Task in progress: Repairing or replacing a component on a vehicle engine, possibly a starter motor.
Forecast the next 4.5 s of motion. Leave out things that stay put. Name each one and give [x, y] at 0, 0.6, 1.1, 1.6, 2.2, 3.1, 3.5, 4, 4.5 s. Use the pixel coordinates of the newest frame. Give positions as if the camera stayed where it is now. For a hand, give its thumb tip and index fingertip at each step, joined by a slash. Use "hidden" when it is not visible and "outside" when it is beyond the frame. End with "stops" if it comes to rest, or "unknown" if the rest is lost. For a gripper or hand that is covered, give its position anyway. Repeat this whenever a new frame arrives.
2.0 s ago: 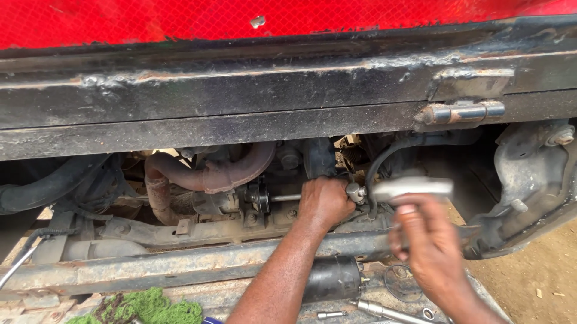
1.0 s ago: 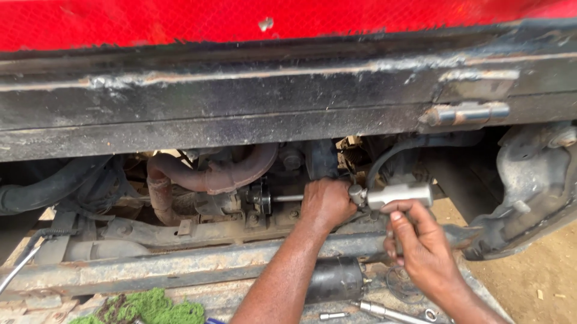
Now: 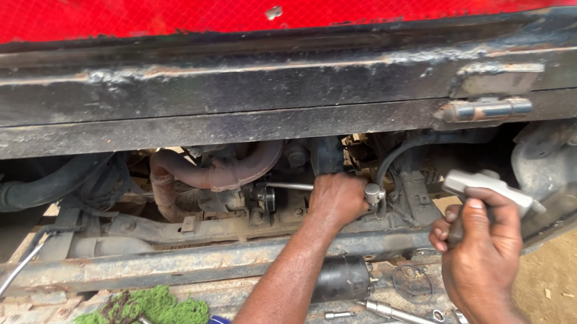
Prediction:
small steel hammer: [487, 190] [444, 191] [425, 186] [489, 177] [430, 189] [448, 182] [444, 195] [434, 196] [485, 183]
right hand: [468, 204]/[468, 192] [433, 209]/[426, 201] [429, 204]/[419, 199] [466, 196]/[464, 187] [439, 204]/[428, 202] [441, 202]/[427, 199] [434, 209]/[423, 202] [424, 211]/[411, 206] [450, 200]/[439, 195]

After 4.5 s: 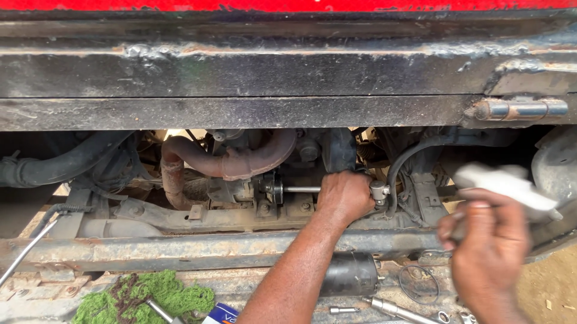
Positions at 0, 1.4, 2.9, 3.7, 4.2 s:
small steel hammer: [503, 189] [489, 172] [440, 195] [482, 185] [468, 191]
left hand: [373, 194]/[366, 195] [370, 184]/[366, 180] [378, 198]/[368, 199] [376, 195]/[365, 199] [375, 193]/[370, 192]
right hand: [465, 204]/[454, 199] [457, 192]/[447, 187] [440, 211]/[427, 204] [463, 204]/[455, 195] [452, 207]/[444, 204]

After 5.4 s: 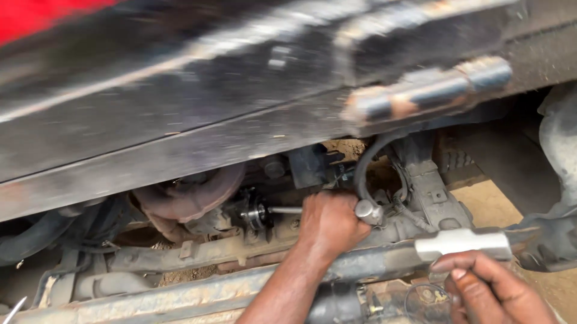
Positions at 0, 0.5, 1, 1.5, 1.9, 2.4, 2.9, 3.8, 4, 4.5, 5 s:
small steel hammer: [463, 247] [438, 261] [443, 254] [469, 201] [406, 210] [419, 201] [437, 195] [436, 212] [509, 193] [438, 200] [478, 177]
chrome swivel-head socket wrench bar: [323, 211] [321, 210] [319, 211] [319, 210] [317, 209] [320, 210] [328, 204] [321, 204] [323, 202] [317, 202] [318, 198]
left hand: [367, 213]/[355, 215] [359, 218]/[352, 221] [360, 213]/[351, 215] [369, 205]/[359, 207] [359, 203]/[354, 200] [364, 205]/[360, 205] [375, 223]/[367, 220] [369, 214]/[365, 211] [369, 213]/[367, 211] [369, 213]/[366, 213] [364, 209]/[361, 205]
right hand: [458, 279]/[447, 272] [432, 288]/[425, 288] [442, 284]/[434, 280] [455, 241]/[439, 229] [398, 239]/[386, 230] [414, 228]/[402, 221] [429, 226]/[415, 217] [437, 236]/[420, 232] [473, 224]/[452, 220] [439, 224]/[425, 221] [471, 209]/[458, 200]

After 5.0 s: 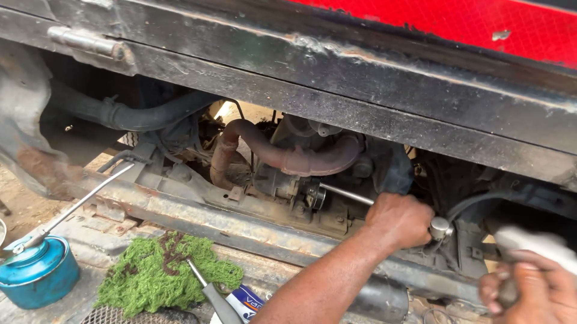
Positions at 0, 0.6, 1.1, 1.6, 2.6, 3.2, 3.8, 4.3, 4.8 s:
small steel hammer: [538, 249] [523, 253] [510, 255] [533, 254] [469, 247] [548, 250] [521, 247] [479, 258] [398, 247]
chrome swivel-head socket wrench bar: [382, 206] [388, 214] [389, 214] [389, 213] [382, 212] [389, 214] [404, 212] [345, 225] [189, 281]
left hand: [423, 232]/[417, 228] [425, 239]/[417, 236] [423, 231]/[416, 227] [420, 228]/[413, 225] [421, 226]/[416, 225] [423, 232]/[415, 230] [437, 231]/[432, 225] [331, 239]/[328, 230] [266, 242]/[267, 220]
right hand: [519, 270]/[512, 259] [505, 267]/[491, 257] [494, 270]/[478, 261] [492, 268]/[479, 261] [459, 269]/[445, 262] [514, 264]/[504, 255] [498, 262]/[487, 251] [467, 288]/[462, 259] [424, 240]/[410, 236]

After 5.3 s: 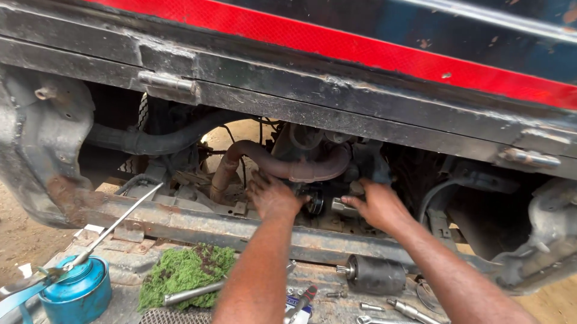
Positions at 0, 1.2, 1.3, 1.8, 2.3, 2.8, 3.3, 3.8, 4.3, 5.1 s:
small steel hammer: [345, 206] [336, 211] [342, 210] [331, 216] [344, 205] [334, 197] [333, 200] [331, 204] [331, 207] [350, 214]
left hand: [310, 203]/[264, 168] [316, 192]/[262, 173] [315, 192]/[261, 173] [315, 192]/[261, 172] [317, 194]/[262, 171] [316, 195]/[262, 172] [317, 194]/[263, 173] [313, 185]/[261, 175] [315, 191]/[263, 172] [313, 186]/[262, 170]
right hand: [345, 201]/[360, 182] [336, 201]/[353, 203] [338, 202]/[354, 201] [333, 206]/[350, 205] [347, 200]/[359, 203] [338, 192]/[353, 197] [337, 193]/[354, 196] [334, 198]/[350, 198] [336, 198]/[352, 194] [353, 205]/[362, 195]

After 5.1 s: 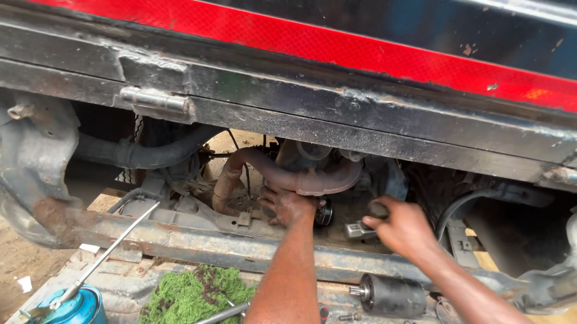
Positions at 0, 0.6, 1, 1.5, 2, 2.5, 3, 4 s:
small steel hammer: [362, 229] [368, 284] [325, 223] [323, 219] [329, 214] [353, 209] [350, 200] [348, 210]
left hand: [321, 196]/[266, 180] [308, 215]/[260, 177] [301, 210]/[261, 175] [285, 202]/[259, 175] stops
right hand: [366, 220]/[375, 207] [389, 299]/[375, 251] [350, 231]/[322, 217] [348, 223]/[319, 213] [349, 226]/[324, 206] [361, 208]/[362, 217] [352, 202]/[348, 197] [364, 209]/[358, 209]

